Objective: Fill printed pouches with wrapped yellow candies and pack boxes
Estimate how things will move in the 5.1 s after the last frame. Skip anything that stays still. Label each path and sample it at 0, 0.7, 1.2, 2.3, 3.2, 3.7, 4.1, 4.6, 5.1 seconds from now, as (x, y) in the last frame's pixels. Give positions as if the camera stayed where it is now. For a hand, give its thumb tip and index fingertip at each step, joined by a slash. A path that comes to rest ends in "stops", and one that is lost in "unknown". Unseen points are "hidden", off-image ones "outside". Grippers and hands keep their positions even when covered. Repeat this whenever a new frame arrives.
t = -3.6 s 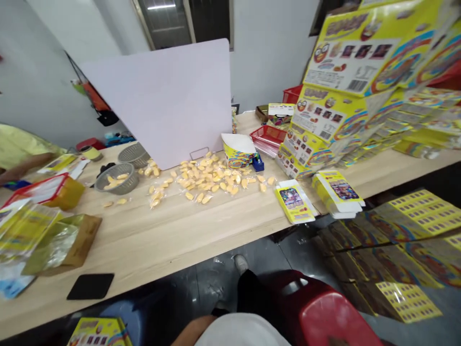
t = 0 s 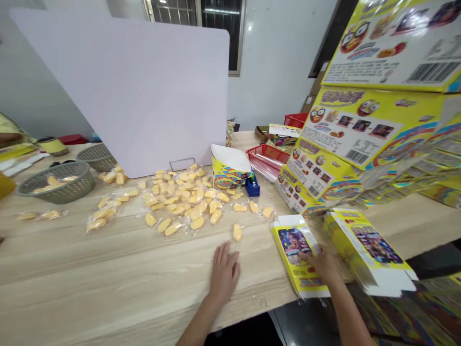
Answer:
yellow printed candy box: (299, 254) (280, 252) (257, 250) (240, 283) (236, 317) (236, 316) (236, 309) (230, 304) (219, 286)
left hand: (234, 263)/(238, 254) (224, 267)/(232, 254) unknown

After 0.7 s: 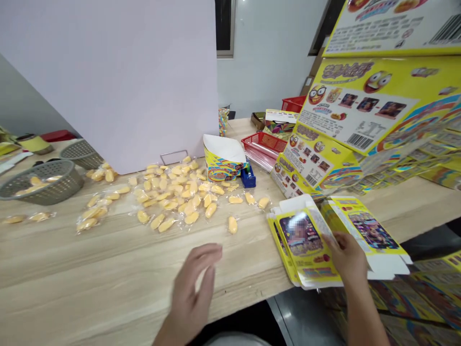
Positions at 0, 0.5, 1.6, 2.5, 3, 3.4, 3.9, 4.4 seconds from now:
yellow printed candy box: (273, 246) (248, 250) (232, 284) (226, 321) (226, 322) (226, 315) (222, 309) (211, 290)

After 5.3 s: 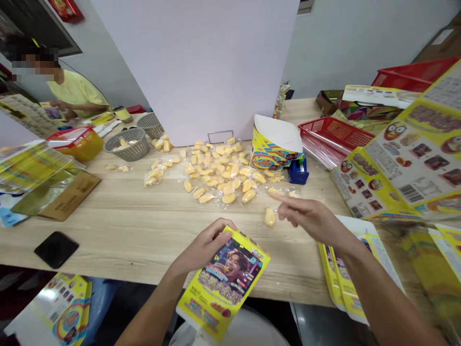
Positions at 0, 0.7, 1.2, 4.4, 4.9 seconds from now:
yellow printed candy box: (224, 282) (247, 307) (244, 259) (180, 245) (180, 245)
yellow printed candy box: (358, 271) (358, 271) (358, 271) (249, 276) (254, 292)
left hand: (232, 233)/(235, 235) (231, 245)/(227, 237) (245, 296)/(250, 290) (233, 277)/(227, 242) (236, 260)/(236, 240)
right hand: (281, 208)/(274, 201) (252, 234)/(244, 213) (266, 219)/(275, 209) unknown

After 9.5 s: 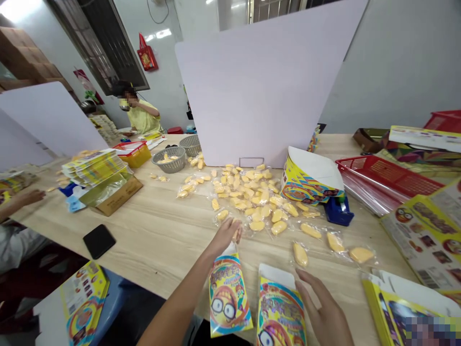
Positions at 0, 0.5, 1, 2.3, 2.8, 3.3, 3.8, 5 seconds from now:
handful of wrapped yellow candies: hidden (272, 285) hidden (285, 292) (316, 304) (335, 319) (331, 315) (319, 274)
left hand: (239, 219)/(244, 228) (247, 227)/(252, 227) (229, 214)/(235, 223) (265, 249)/(259, 235) (284, 246)/(287, 251) (251, 232)/(252, 225) (262, 226)/(268, 241) (273, 276)/(275, 269)
right hand: (297, 285)/(294, 273) (275, 266)/(271, 255) unknown

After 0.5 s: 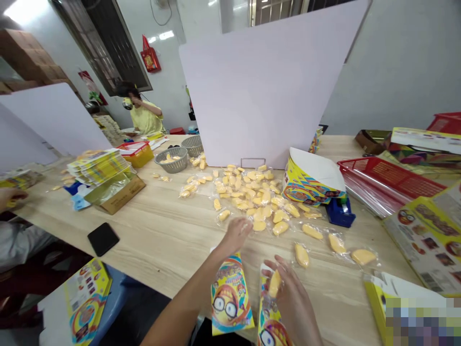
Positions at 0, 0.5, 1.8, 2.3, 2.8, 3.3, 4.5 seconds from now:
handful of wrapped yellow candies: (274, 284) hidden (288, 291) (319, 304) (338, 319) (334, 314) (322, 274)
left hand: (250, 227)/(254, 227) (232, 214)/(238, 222) (268, 248)/(262, 235) (287, 245)/(289, 251) (254, 232)/(254, 225) (264, 226)/(270, 241) (276, 276)/(278, 269)

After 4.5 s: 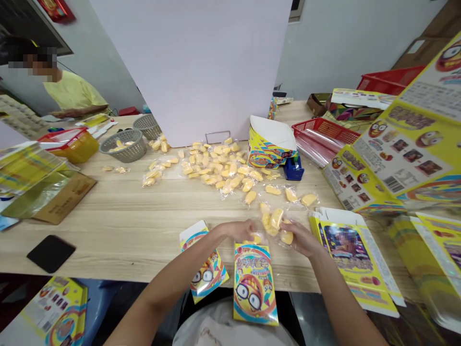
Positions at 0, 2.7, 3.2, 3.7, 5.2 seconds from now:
yellow printed candy box: (254, 281) hidden hidden (269, 266) (269, 276)

